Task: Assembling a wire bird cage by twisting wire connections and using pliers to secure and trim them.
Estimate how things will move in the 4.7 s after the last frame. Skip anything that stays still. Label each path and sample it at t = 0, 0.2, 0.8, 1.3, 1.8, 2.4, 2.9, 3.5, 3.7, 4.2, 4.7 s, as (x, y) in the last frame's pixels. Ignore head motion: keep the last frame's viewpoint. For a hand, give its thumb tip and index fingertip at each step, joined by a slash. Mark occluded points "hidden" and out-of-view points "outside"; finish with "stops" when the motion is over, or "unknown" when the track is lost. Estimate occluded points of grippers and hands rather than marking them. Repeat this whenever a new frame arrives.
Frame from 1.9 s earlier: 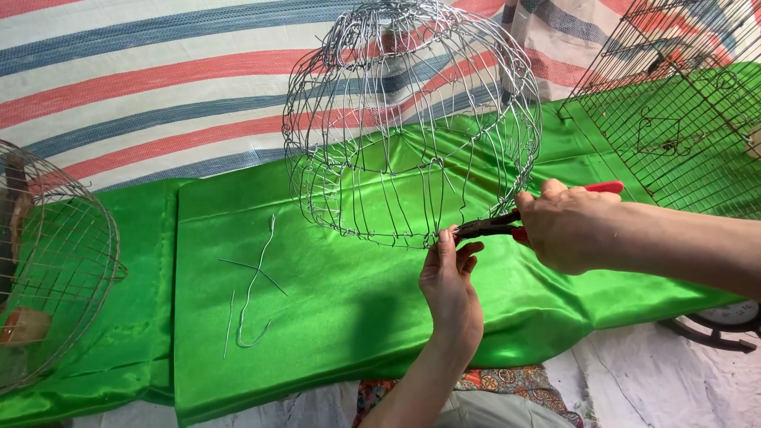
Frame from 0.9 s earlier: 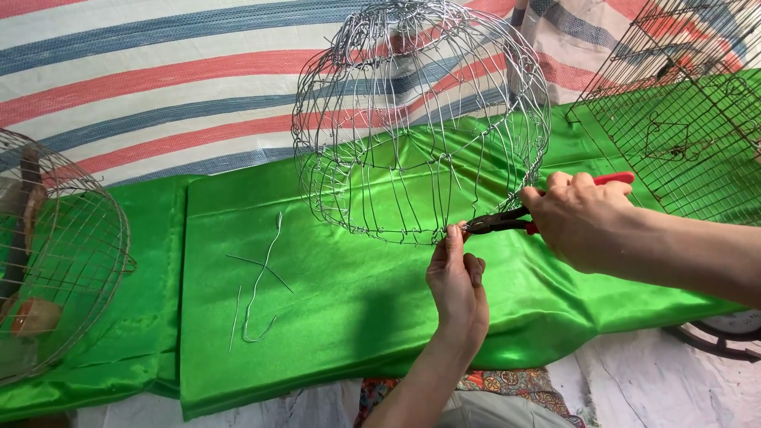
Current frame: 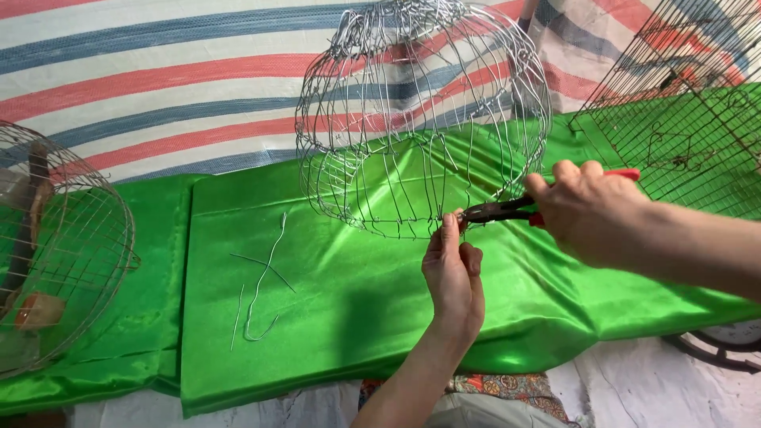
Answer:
silver wire dome cage: (423, 117) (425, 115) (435, 141) (437, 143) (433, 131) stops
red-handled pliers: (541, 204) (560, 213) (572, 252) (523, 291) (492, 273) (488, 271) stops
left hand: (447, 220)/(462, 215) (455, 227)/(462, 215) (457, 262)/(465, 249) (454, 260)/(448, 245) (442, 247)/(434, 231) (446, 247)/(436, 234) stops
right hand: (551, 212)/(548, 193) (556, 226)/(567, 210) (569, 262)/(564, 244) (511, 309)/(501, 274) (482, 288)/(478, 247) (477, 278)/(481, 246) (476, 279)/(480, 247) (476, 271)/(480, 247) (477, 270)/(480, 247) (484, 270)/(482, 247) (487, 273)/(485, 254)

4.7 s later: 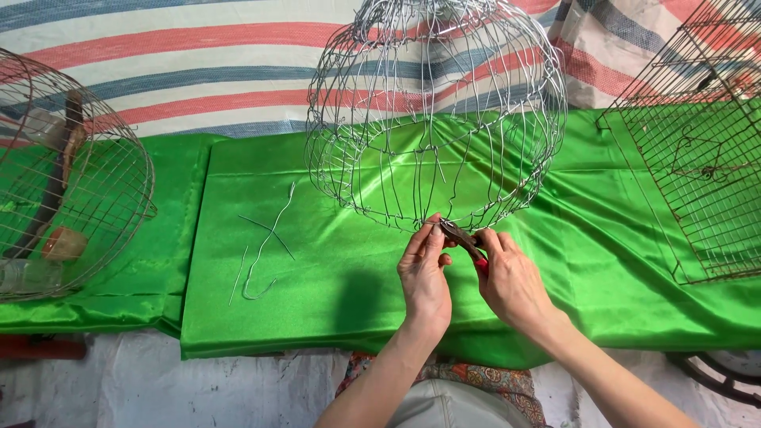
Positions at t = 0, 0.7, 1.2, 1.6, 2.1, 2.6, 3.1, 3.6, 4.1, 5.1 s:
silver wire dome cage: (435, 109) (434, 106) (436, 110) (436, 111) (437, 142) (432, 143) (427, 135) (426, 125) (423, 118) (418, 112)
red-handled pliers: (480, 258) (480, 255) (487, 256) (505, 266) (531, 280) (521, 260) (594, 230) (601, 233) (603, 240) (603, 240)
left hand: (438, 231)/(435, 218) (437, 226)/(434, 214) (441, 230)/(436, 213) (433, 230)/(433, 213) (430, 272)/(429, 256) (414, 268)/(420, 250) (411, 262)/(409, 237) (411, 251)/(406, 225) (386, 223)/(394, 209) (396, 217)/(406, 202)
right hand: (479, 263)/(480, 244) (481, 261)/(482, 251) (481, 269)/(477, 248) (498, 282)/(487, 257) (529, 288)/(517, 259) (513, 280)/(514, 243) (578, 246)/(599, 213) (581, 244)/(605, 216) (496, 221)/(484, 212) (467, 202)/(461, 213)

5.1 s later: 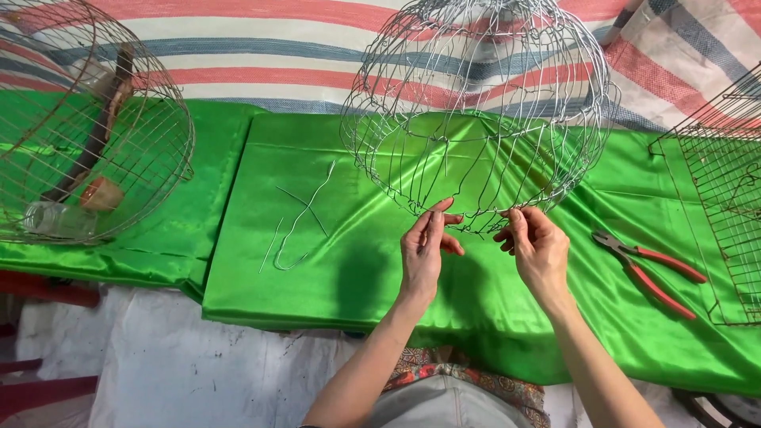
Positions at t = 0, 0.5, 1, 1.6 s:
silver wire dome cage: (479, 109) (479, 119) (482, 131) (477, 140)
left hand: (439, 214)/(451, 200) (438, 232)/(449, 218) (436, 253)/(437, 239) (435, 258)/(430, 251)
right hand: (514, 209)/(504, 219) (510, 227)/(501, 232) (506, 247)/(497, 241) (444, 261)/(439, 254)

